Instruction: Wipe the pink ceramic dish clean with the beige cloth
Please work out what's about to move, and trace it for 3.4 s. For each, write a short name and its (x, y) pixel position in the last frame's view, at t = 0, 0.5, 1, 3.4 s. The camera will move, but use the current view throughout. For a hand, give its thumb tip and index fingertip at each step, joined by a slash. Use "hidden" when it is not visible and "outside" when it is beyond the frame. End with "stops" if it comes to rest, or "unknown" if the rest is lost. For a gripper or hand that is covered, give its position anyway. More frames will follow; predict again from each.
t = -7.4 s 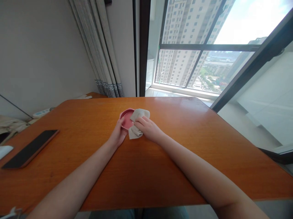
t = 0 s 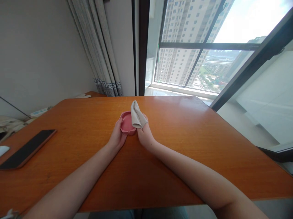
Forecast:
left hand: (123, 118)/(126, 116) (125, 119)/(127, 116) (131, 122)/(132, 117) (124, 121)/(124, 117)
right hand: (135, 123)/(140, 111) (137, 120)/(136, 110) (141, 117)/(139, 107) (137, 119)/(135, 113)

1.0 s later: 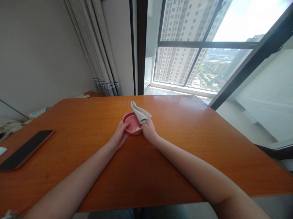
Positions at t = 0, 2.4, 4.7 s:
pink ceramic dish: (133, 123) (126, 121) (122, 119)
beige cloth: (141, 114) (139, 117) (136, 129)
left hand: (130, 121)/(132, 117) (123, 120)/(123, 117) (117, 120)/(119, 116)
right hand: (140, 116)/(138, 107) (136, 119)/(134, 113) (138, 118)/(137, 121)

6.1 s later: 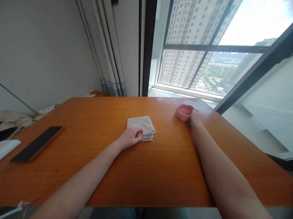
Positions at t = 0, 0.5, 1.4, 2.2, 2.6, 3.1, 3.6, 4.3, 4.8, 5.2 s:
beige cloth: (141, 128) (140, 128) (136, 123) (141, 122) (141, 124) (135, 124) stops
left hand: (142, 136)/(141, 137) (140, 134)/(140, 133) (127, 119)/(124, 120) (126, 120)/(128, 117) (126, 122)/(125, 120) (116, 120)/(115, 120) (114, 118)/(113, 116) (132, 124)/(132, 120) (133, 128)/(132, 120) (130, 123)/(128, 117)
right hand: (192, 112)/(190, 109) (192, 114)/(190, 111) (139, 130)/(139, 128) (153, 124)/(150, 123) (156, 123)/(153, 122) (154, 121)/(157, 114) (156, 120)/(156, 116) (156, 119)/(157, 119) (160, 120)/(158, 122) (156, 119)/(153, 114)

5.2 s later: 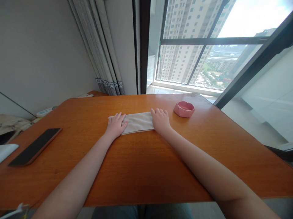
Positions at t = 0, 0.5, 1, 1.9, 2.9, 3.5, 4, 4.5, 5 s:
beige cloth: (134, 123) (132, 127) (135, 123) (132, 123) (141, 126) (193, 129) (203, 131) stops
left hand: (128, 122)/(126, 116) (122, 121)/(120, 116) (121, 123)/(118, 119) (138, 129)/(140, 128) (131, 120)/(131, 117) (134, 125)/(133, 119) (135, 126)/(133, 120) (139, 130)/(139, 130) (139, 131)/(139, 130)
right hand: (153, 117)/(151, 112) (142, 124)/(146, 116) (146, 119)/(149, 113) (140, 129)/(137, 126) (143, 127)/(145, 128) (196, 127)/(189, 124) (176, 126)/(172, 126) (142, 129)/(140, 131) (142, 129)/(141, 131)

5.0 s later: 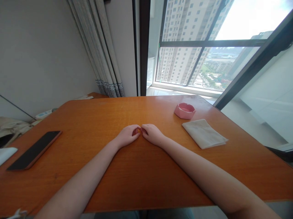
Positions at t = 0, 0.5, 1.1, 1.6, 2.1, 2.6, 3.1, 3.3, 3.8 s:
pink ceramic dish: (185, 111) (185, 111) (158, 113) (128, 115) (89, 118) stops
beige cloth: (204, 134) (204, 134) (204, 134) (204, 134) (204, 133) (181, 128) (134, 130) (121, 134) (78, 145)
left hand: (140, 133)/(141, 133) (139, 132)/(141, 131) (140, 131)/(142, 121) (131, 124)/(129, 120) (98, 120)/(95, 119) (100, 118)/(96, 115) (150, 140)/(151, 129) (138, 140)/(137, 128) (94, 143)/(95, 135)
right hand: (143, 131)/(142, 133) (178, 115)/(182, 112) (157, 122)/(160, 122) (156, 122)/(154, 118) (192, 120)/(189, 118) (176, 121)/(173, 121) (158, 120)/(154, 117) (161, 122)/(157, 120) (157, 123)/(154, 123)

